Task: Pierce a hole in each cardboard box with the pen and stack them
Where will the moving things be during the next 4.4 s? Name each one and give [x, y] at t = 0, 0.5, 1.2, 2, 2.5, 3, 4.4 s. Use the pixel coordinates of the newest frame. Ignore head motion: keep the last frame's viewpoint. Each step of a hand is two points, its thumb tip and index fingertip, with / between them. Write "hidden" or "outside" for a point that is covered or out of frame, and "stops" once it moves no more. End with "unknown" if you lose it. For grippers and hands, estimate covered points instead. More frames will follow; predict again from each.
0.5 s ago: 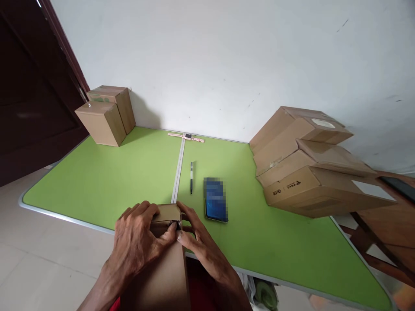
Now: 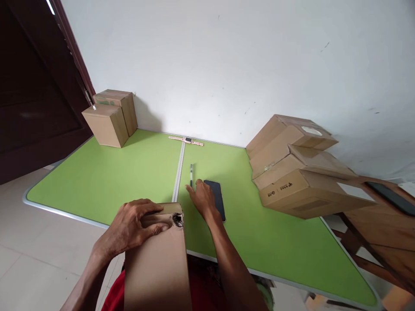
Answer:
long plain cardboard box: [157, 259] [158, 264] [159, 269] [157, 258] [156, 260] [157, 262] [158, 256]
pen with black grip: [191, 176] [218, 191] [215, 232] [189, 177] stops
smartphone: [217, 200] [217, 200] [217, 200] [217, 200] [212, 197] [218, 221] [212, 214]
right hand: [189, 186]/[193, 185] [197, 188]/[196, 192] [185, 222]/[181, 222] [181, 182]/[185, 181] [204, 207]/[219, 205] [214, 226]/[213, 219] [233, 216]/[208, 213]

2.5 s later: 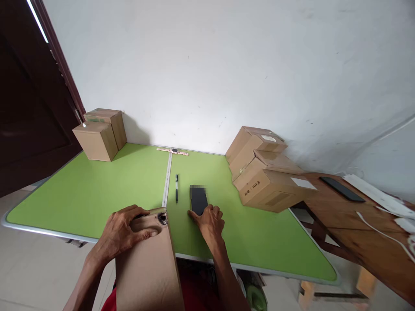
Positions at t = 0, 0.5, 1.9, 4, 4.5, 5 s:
long plain cardboard box: [148, 263] [150, 265] [149, 259] [393, 272] [340, 208] hidden
smartphone: [199, 201] [205, 222] [198, 214] [195, 200] stops
right hand: [193, 212]/[206, 208] [201, 227]/[201, 222] [213, 212]/[194, 214] [357, 248]/[350, 239] [352, 221]/[337, 222] [176, 209]/[174, 204]

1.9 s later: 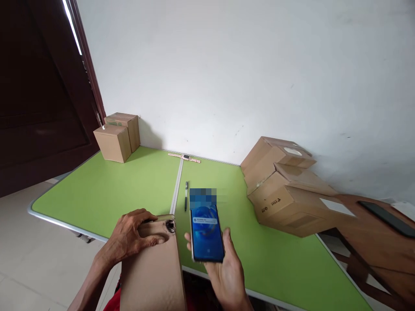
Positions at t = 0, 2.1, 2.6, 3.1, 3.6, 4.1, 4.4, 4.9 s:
long plain cardboard box: [153, 266] outside [386, 242] hidden hidden hidden hidden [288, 219]
small plain cardboard box: [113, 143] [113, 143] [113, 143] [113, 143] [123, 147] [131, 151] [142, 164] [146, 196]
smartphone: [206, 225] [204, 210] stops
right hand: [223, 226]/[202, 224] [410, 296]/[399, 283] [403, 260]/[380, 258] [184, 217]/[182, 211] [135, 174]/[139, 171] [151, 157]/[149, 160] [160, 176]/[159, 173] [169, 216]/[174, 196]

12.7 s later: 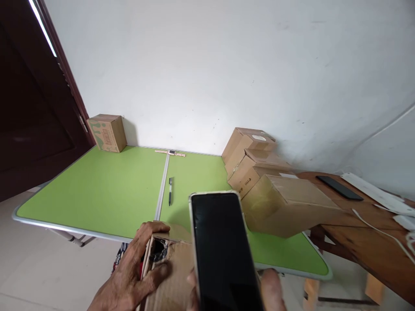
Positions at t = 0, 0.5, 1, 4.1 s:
smartphone: hidden hidden [231, 241] [198, 201]

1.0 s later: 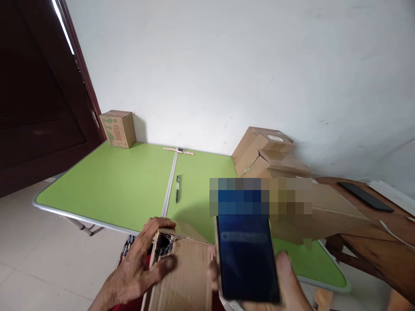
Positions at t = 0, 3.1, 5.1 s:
coconut-print cardboard box: [118, 129] [118, 129] [120, 169]
smartphone: [245, 242] [204, 197] [204, 197]
left hand: [171, 255]/[174, 228] [171, 190]/[173, 190] unknown
right hand: [273, 250]/[220, 242] [189, 217]/[188, 213] [148, 184]/[141, 178]

